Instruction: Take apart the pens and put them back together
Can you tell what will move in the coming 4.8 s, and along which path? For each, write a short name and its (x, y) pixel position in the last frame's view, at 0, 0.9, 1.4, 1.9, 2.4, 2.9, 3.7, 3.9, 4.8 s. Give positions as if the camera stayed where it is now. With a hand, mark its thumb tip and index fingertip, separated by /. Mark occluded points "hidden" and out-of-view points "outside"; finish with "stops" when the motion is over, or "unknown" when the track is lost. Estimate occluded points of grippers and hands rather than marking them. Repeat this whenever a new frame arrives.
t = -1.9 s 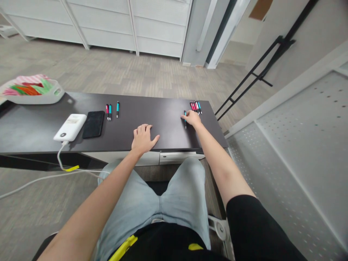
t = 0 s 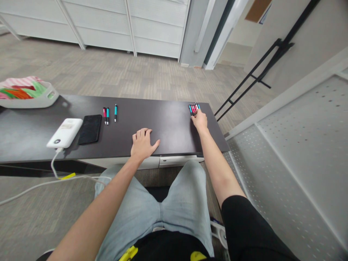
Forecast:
teal pen barrel: (116, 112) (116, 108) (125, 113) (134, 117) (143, 112) (150, 108) (166, 106) (162, 110) (160, 106)
left hand: (157, 139)/(155, 130) (118, 110)/(117, 107) unknown
right hand: (193, 117)/(193, 113) (176, 127)/(174, 125) (176, 127)/(174, 126) (174, 127)/(173, 125) (174, 128)/(174, 128) (157, 109)/(162, 111) (166, 97)/(166, 106) (156, 103)/(159, 112) (156, 105)/(158, 111)

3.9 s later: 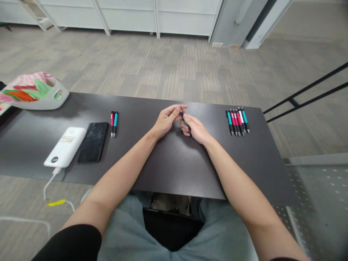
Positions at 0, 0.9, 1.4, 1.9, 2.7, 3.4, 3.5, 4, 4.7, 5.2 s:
teal pen barrel: (186, 124) (183, 116) (187, 118) (188, 117) (188, 110) (180, 113) (182, 114) stops
left hand: (184, 104)/(184, 109) (183, 102)/(181, 109) (181, 102)/(178, 108) (173, 99)/(170, 102) (171, 107)/(168, 102) (181, 102)/(179, 108) (180, 101)/(178, 108) (184, 101)/(178, 108) stops
right hand: (178, 112)/(181, 122) (177, 114)/(180, 119) (176, 115)/(182, 115) (178, 114)/(183, 114) (183, 108)/(181, 113) (178, 115)/(171, 115) (176, 116)/(172, 112) (175, 113)/(181, 117) stops

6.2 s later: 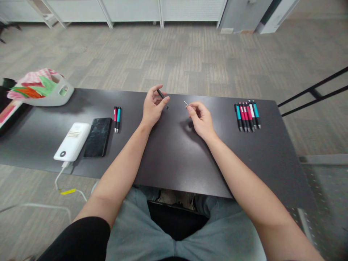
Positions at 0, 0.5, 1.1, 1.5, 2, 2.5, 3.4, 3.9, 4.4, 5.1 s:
teal pen barrel: (192, 110) (192, 110) (192, 111) (192, 111) (192, 111) (193, 110) (192, 111) (192, 110) (197, 104) (197, 104)
black pen grip with tip: (161, 95) (169, 98) (171, 109) stops
thin white ink refill: (186, 104) (186, 104) (186, 104) (185, 106) (185, 104) (187, 103) (185, 105) (184, 104) (172, 91) (179, 110)
small metal pen spring: (185, 102) (185, 103) (185, 103) (183, 104) (174, 100) hidden hidden hidden (167, 108) hidden
left hand: (172, 95)/(164, 85) (177, 104)/(170, 93) (175, 114)/(173, 99) (189, 107)/(183, 108) (176, 96)/(174, 97) (175, 107)/(178, 102) (176, 111)/(180, 108) (184, 105)/(182, 102) (165, 84)/(165, 88) (180, 120)/(184, 116)
right hand: (184, 105)/(187, 111) (184, 104)/(187, 110) (184, 105)/(187, 110) (181, 108)/(184, 112) (181, 104)/(186, 111) (183, 102)/(187, 110) (182, 104)/(187, 111) (182, 105)/(186, 112) (190, 102)/(190, 103) (191, 101)/(190, 102)

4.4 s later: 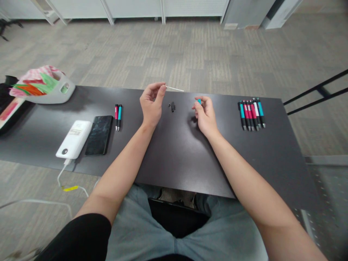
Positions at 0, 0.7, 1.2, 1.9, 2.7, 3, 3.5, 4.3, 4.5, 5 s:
teal pen barrel: (199, 102) (199, 102) (194, 102) (195, 109) (193, 108) (192, 107) (191, 108) (191, 112) (190, 109) (184, 108)
thin white ink refill: (174, 88) (181, 108) (180, 107) stops
left hand: (167, 82)/(167, 85) (181, 118)/(186, 115) (181, 113)/(183, 110) (180, 109)/(180, 107) (187, 112)/(186, 115) (184, 109)/(185, 109) (172, 94)/(172, 97) (167, 99)/(171, 96) (169, 101)/(172, 100) (166, 97)/(170, 97)
right hand: (192, 100)/(192, 101) (193, 99)/(192, 100) (190, 100)/(186, 97) (189, 111)/(191, 109) (183, 112)/(192, 104) (184, 109)/(190, 102) (184, 110)/(186, 98) (186, 122)/(186, 114) (184, 118)/(184, 110) (202, 92)/(201, 97)

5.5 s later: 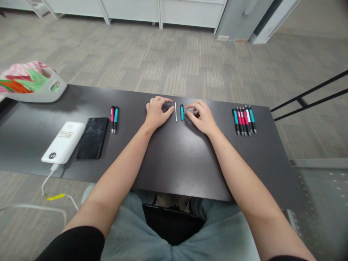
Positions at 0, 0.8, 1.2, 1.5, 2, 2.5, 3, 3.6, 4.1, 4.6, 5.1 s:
teal pen barrel: (182, 112) (188, 116) (196, 128) (204, 138) (191, 148) (189, 148) (177, 151) (176, 154) (172, 156) (178, 152) (178, 150)
thin white ink refill: (176, 112) (179, 118) (173, 138) (171, 152) (172, 158) (171, 158) (162, 160) (163, 163) (162, 160) (170, 146) (169, 143)
left hand: (171, 109)/(173, 104) (179, 120)/(175, 111) (173, 139)/(173, 139) (165, 148)/(167, 154) (166, 155)/(169, 155) (168, 154)/(165, 156) (167, 157)/(162, 153) (171, 159)/(163, 156) (171, 152)/(161, 150) (181, 143)/(171, 142) (179, 140)/(171, 140)
right hand: (183, 112)/(182, 110) (189, 119)/(185, 117) (193, 131)/(187, 128) (195, 142)/(188, 138) (187, 149)/(180, 147) (186, 150)/(181, 148) (173, 153)/(169, 151) (174, 155)/(169, 153) (167, 159)/(168, 157) (174, 156)/(176, 153) (172, 155)/(175, 152)

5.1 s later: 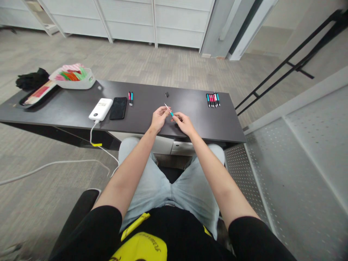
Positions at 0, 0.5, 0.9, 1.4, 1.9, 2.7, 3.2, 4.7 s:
small metal pen spring: (165, 94) (165, 94) (165, 94) (165, 94) (165, 94) hidden hidden (164, 105)
left hand: (173, 107)/(169, 109) (173, 107)/(168, 110) (174, 109)/(169, 111) (175, 110)/(171, 110) (174, 108)/(168, 112) (169, 100)/(170, 97) (170, 99)/(168, 98) (165, 103)/(160, 105)

